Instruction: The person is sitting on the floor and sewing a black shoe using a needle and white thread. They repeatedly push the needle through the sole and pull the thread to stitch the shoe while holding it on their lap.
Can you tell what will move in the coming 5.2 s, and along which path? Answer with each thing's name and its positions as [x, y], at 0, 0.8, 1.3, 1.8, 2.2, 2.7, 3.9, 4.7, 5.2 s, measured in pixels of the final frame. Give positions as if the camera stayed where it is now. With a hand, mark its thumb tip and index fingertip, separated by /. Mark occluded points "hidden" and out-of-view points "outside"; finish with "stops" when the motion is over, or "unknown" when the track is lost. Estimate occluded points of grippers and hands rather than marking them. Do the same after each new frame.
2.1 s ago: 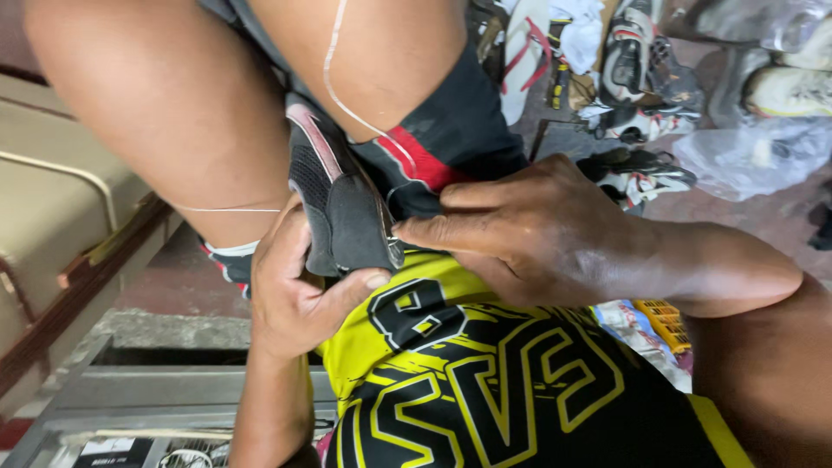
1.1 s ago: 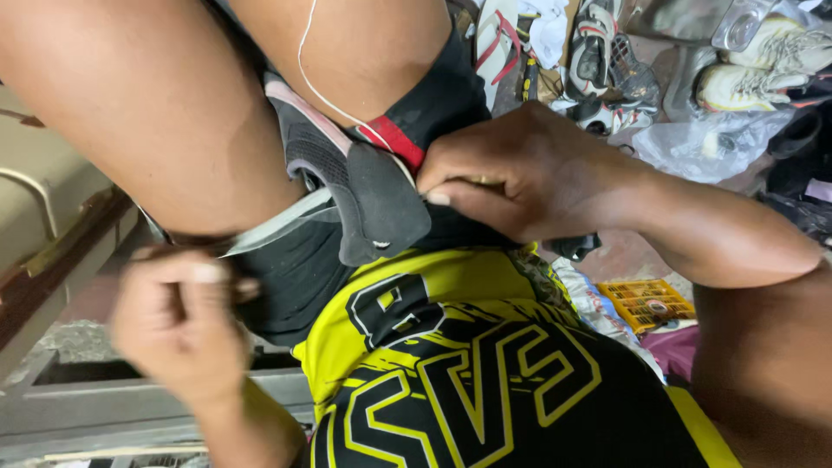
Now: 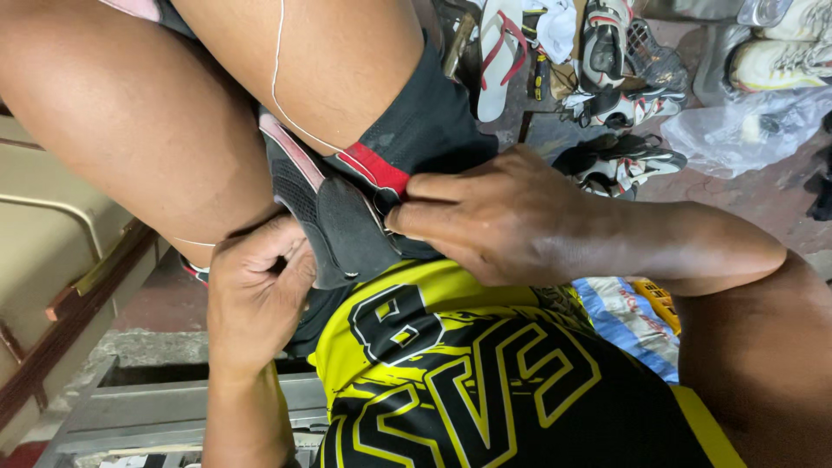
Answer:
black shoe with pink swoosh: [325, 208] [331, 208] [323, 212] [321, 198] [304, 187] [299, 191] [319, 195] stops
wooden-handled sewing awl: hidden hidden [393, 227] [399, 230] [413, 213] [439, 195] [465, 236] [470, 219] [473, 206]
white thread: [286, 114] [287, 116] [273, 117] [281, 117] [305, 130] [306, 136] [329, 126] [372, 148] [377, 141]
left hand: [316, 239]/[328, 227] [325, 249]/[331, 261] [288, 246]/[305, 225] [378, 268]/[322, 212] [381, 260]/[336, 216] [377, 260]/[317, 213] [305, 287]/[271, 232] [410, 288]/[282, 198] [254, 250]/[239, 246]
right hand: [426, 234]/[400, 221] [431, 236]/[413, 212] [407, 235]/[476, 201] [410, 250]/[468, 209] [416, 228]/[482, 202] [444, 199]/[506, 181] [433, 277]/[433, 268] [531, 131]/[530, 96] [455, 251]/[412, 171]

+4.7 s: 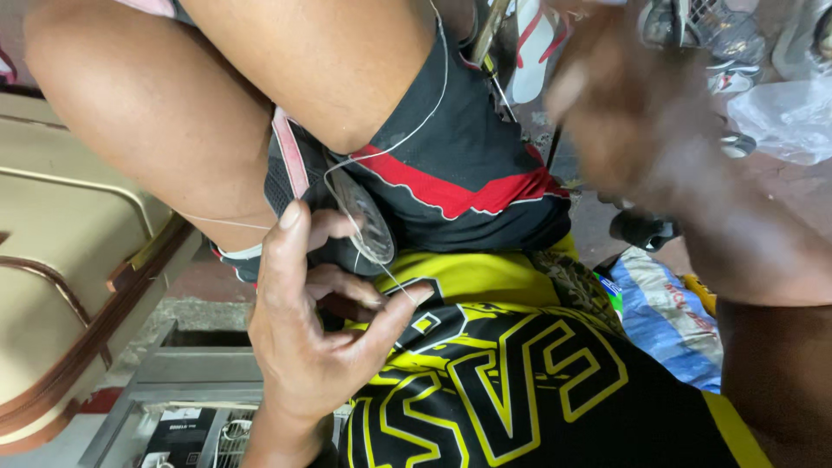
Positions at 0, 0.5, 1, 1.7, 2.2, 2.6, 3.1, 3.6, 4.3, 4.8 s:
black shoe with pink swoosh: [322, 198] [322, 198] [325, 206] [341, 213] [334, 212] [331, 209] [347, 221] [338, 206] [324, 195] [322, 202]
wooden-handled sewing awl: [477, 228] [479, 217] [418, 218] [400, 180] [426, 190] [426, 181] [425, 166] [439, 201] [454, 219] hidden
white thread: [383, 151] [387, 144] [393, 138] [440, 114] [439, 115] [392, 118] [391, 116] [408, 113] [416, 150] [412, 165]
left hand: [420, 292]/[289, 207] [269, 252]/[255, 248] [233, 260]/[226, 300] [333, 247]/[314, 285] [341, 258]/[337, 228] [376, 247]/[383, 244] [349, 236]/[355, 202] [363, 246]/[368, 235] [417, 250]/[405, 244] [382, 265]/[379, 256]
right hand: [551, 131]/[550, 93] [459, 263]/[417, 179] [372, 281]/[345, 195] [411, 216]/[367, 165] [416, 231]/[407, 203] [423, 188]/[437, 214] [404, 202]/[416, 225] [399, 226]/[411, 219] [435, 240]/[432, 220] [540, 158]/[508, 140]

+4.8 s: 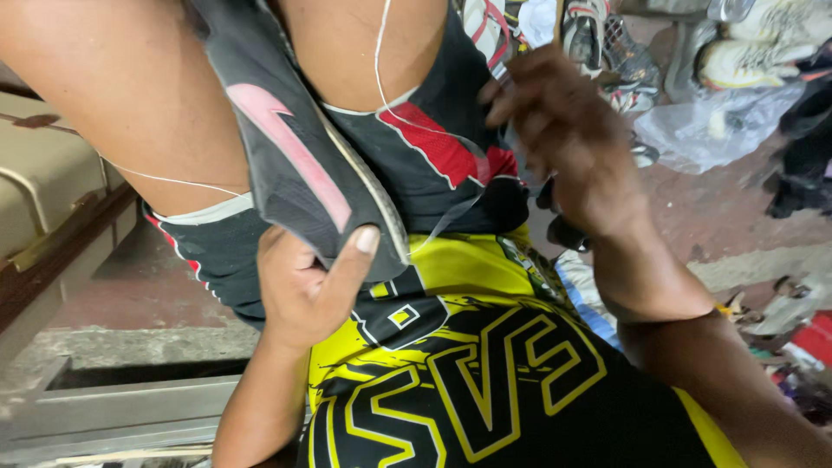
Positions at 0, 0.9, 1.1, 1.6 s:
black shoe with pink swoosh: [306, 153] [274, 163] [281, 159] [309, 137]
white thread: [403, 122] [405, 150] stops
left hand: [363, 235]/[359, 225] [280, 255]/[279, 198] [312, 271]/[306, 206] [404, 249]/[370, 209]
right hand: [534, 118]/[501, 101] [397, 268]/[352, 264] [412, 265]/[363, 255] [462, 242]/[424, 209]

